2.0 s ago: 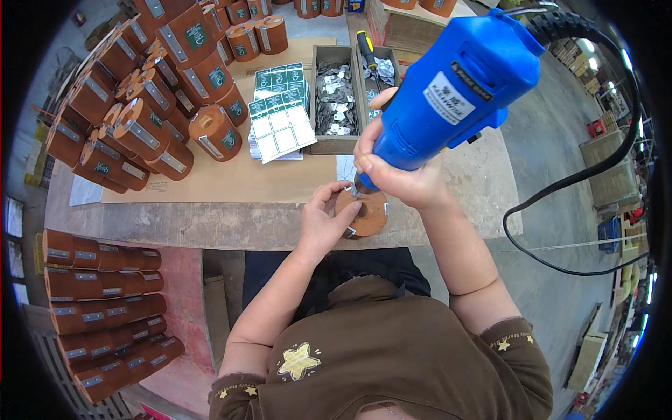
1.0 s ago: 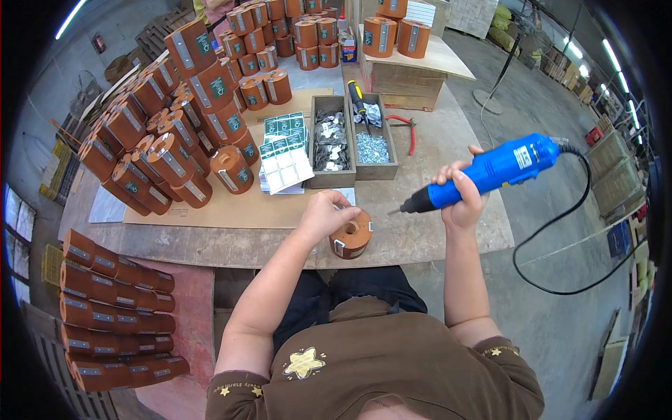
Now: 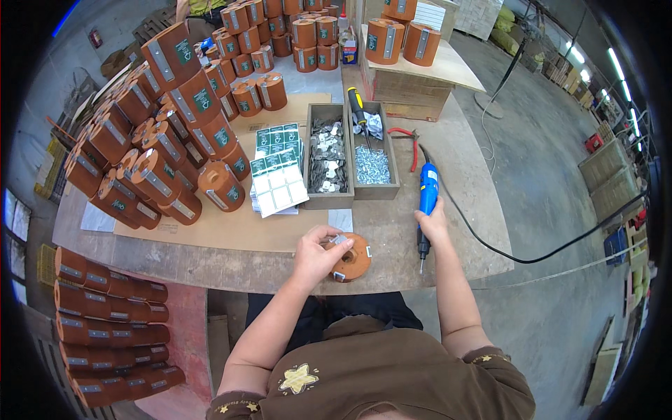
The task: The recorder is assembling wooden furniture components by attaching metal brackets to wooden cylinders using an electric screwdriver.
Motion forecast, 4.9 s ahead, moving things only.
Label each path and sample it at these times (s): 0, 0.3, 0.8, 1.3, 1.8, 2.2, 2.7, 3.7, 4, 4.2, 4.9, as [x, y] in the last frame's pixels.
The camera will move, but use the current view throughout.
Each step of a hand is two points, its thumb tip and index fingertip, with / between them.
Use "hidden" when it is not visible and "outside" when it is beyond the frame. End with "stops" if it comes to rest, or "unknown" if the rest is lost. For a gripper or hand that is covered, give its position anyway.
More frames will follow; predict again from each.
yellow and black manual screwdriver: [358, 111] [358, 111] [358, 111] [358, 111] [363, 99] [391, 124] [423, 141] [409, 214] [384, 219] [381, 218] [376, 221]
left hand: [348, 241]/[339, 233] [348, 241]/[341, 236] [349, 244]/[343, 239] [347, 244]/[342, 239] [347, 238]/[342, 238] [348, 238]/[342, 237] [376, 171]/[373, 155] [335, 224]/[341, 222] [334, 223]/[340, 225] [331, 225]/[338, 227] [329, 231]/[336, 231]
right hand: [416, 212]/[439, 196] [414, 214]/[429, 190] [421, 174]/[423, 172] [368, 98]/[377, 93] [359, 93]/[371, 70] [393, 119]/[408, 97] [424, 139]/[447, 123] [440, 177]/[439, 178] [397, 182]/[405, 183] [391, 182]/[400, 183] [381, 191]/[391, 192]

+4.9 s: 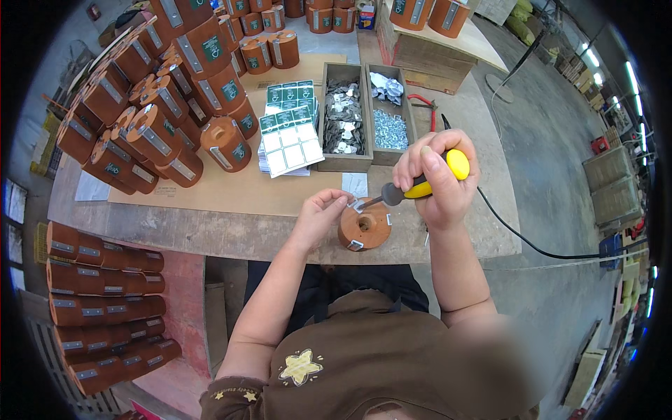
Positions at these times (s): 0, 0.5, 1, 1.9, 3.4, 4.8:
yellow and black manual screwdriver: [420, 185] [412, 170] [393, 168] [403, 164] [488, 213] [425, 194]
left hand: [344, 196]/[351, 196] [332, 185]/[339, 182] [369, 208]/[372, 197] [330, 175]/[338, 173] [364, 202]/[349, 199] [352, 199]/[350, 201]
right hand: [423, 153]/[433, 155] [411, 150]/[417, 145] [384, 176]/[383, 152] [391, 141]/[408, 139] [525, 201]/[532, 202] [441, 162]/[454, 167]

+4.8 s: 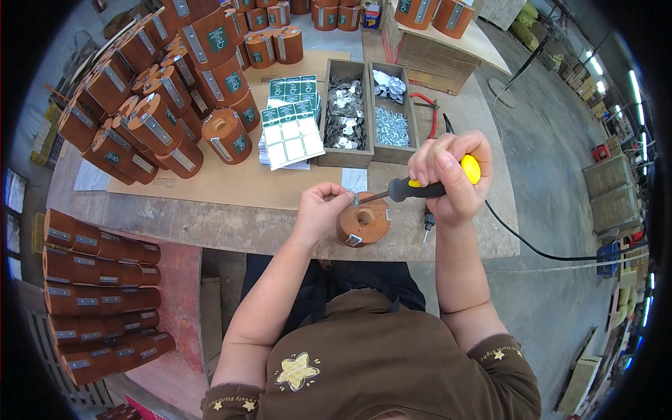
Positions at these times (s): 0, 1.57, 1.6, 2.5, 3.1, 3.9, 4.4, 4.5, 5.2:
yellow and black manual screwdriver: [425, 186] [424, 189] [424, 188] [401, 163] [399, 153] [467, 111] [405, 38] [371, 49] [359, 62]
left hand: [351, 194]/[349, 195] [351, 199]/[350, 201] [351, 199]/[350, 201] [348, 191]/[347, 193] [347, 190]/[344, 192] [342, 200]/[336, 203] [344, 203]/[341, 209] [341, 207]/[339, 213] [347, 206]/[345, 203]
right hand: [441, 154]/[454, 160] [442, 158]/[455, 162] [442, 159]/[455, 162] [400, 160]/[412, 136] [385, 143]/[404, 129] [477, 86]/[483, 94] [392, 24]/[401, 30] [359, 40]/[371, 39] [361, 72]/[372, 65]

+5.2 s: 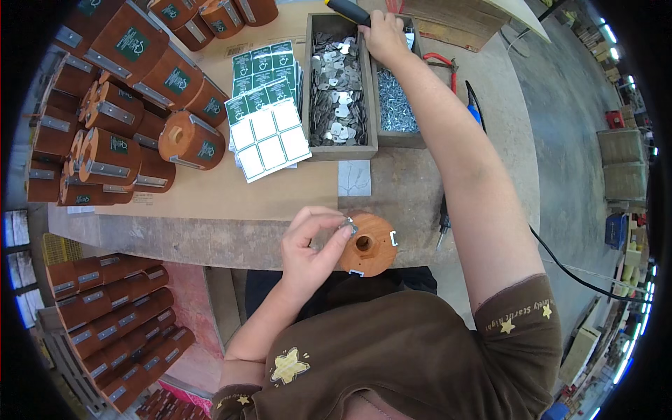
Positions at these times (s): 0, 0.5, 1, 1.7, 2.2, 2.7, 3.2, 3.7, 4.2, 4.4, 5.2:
blue electric screwdriver: [446, 207] [446, 207] [446, 207] [463, 169] [486, 194] [487, 192] [489, 197] [553, 284] [552, 314] [553, 330] [557, 331]
yellow and black manual screwdriver: [354, 13] [391, 19] [385, 26] stops
small silver screw: hidden hidden hidden hidden hidden hidden [416, 98] [398, 292] [388, 306] [394, 309] [407, 318]
left hand: [346, 229]/[345, 224] [350, 228]/[349, 214] [359, 249]/[355, 209] [370, 271]/[330, 197] [406, 116]/[410, 99] [398, 115]/[398, 111] [410, 109]/[405, 102] [392, 294]/[389, 291] [387, 311]/[383, 304] [388, 314]/[388, 308] [411, 246]/[411, 211]
right hand: [358, 26]/[372, 16] [392, 56]/[396, 37] [377, 218]/[367, 205] [450, 158]/[477, 147] [484, 185]/[474, 156] [483, 187]/[470, 158] [489, 190]/[482, 161] [573, 287]/[591, 206] [558, 321]/[593, 244] [553, 342]/[600, 263] [555, 346]/[607, 281]

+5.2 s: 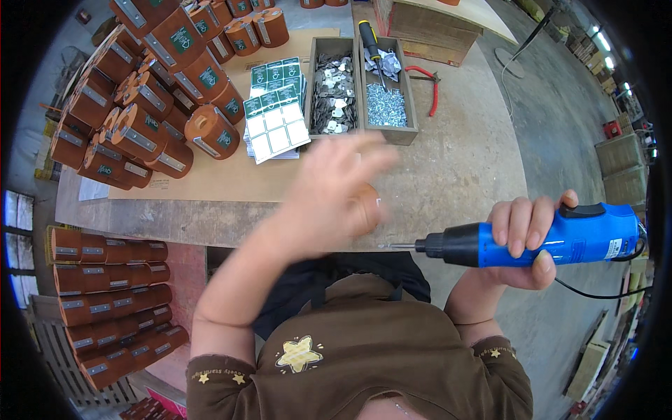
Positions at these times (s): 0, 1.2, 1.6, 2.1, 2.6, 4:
blue electric screwdriver: [538, 237] [553, 249] [549, 247] [544, 246] [543, 245] [498, 248]
small metal bracket plate: hidden hidden hidden [341, 227] [353, 235] [362, 239]
small silver screw: [383, 246] [408, 243] [414, 244] [405, 249] [401, 249] [348, 244]
left hand: [385, 190]/[383, 161] [324, 132]/[320, 122] [339, 170]/[335, 167] [332, 244]/[345, 213] [346, 244]/[356, 222] [359, 247]/[361, 231]
right hand: [545, 264]/[577, 184] [565, 267]/[591, 200] [568, 265]/[590, 201] [559, 263]/[579, 195] [557, 265]/[580, 193] [468, 262]/[521, 168]

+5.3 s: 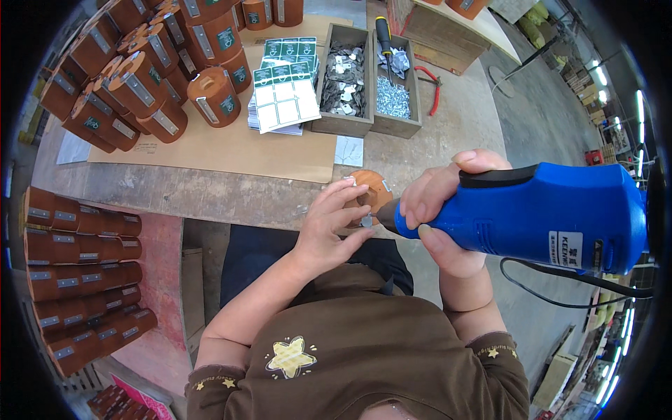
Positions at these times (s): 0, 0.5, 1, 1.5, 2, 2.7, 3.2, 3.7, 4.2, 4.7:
blue electric screwdriver: [520, 213] [517, 188] [516, 184] [512, 181] [513, 178] [478, 182] [462, 185] stops
small metal bracket plate: [366, 220] [365, 221] [366, 220] [366, 219] [371, 218] [381, 196] stops
right hand: [418, 233]/[468, 147] [421, 204]/[463, 137] [420, 201]/[458, 137] [413, 204]/[445, 143] [413, 204]/[440, 135] [480, 174]/[481, 156] [462, 181]/[459, 163] unknown

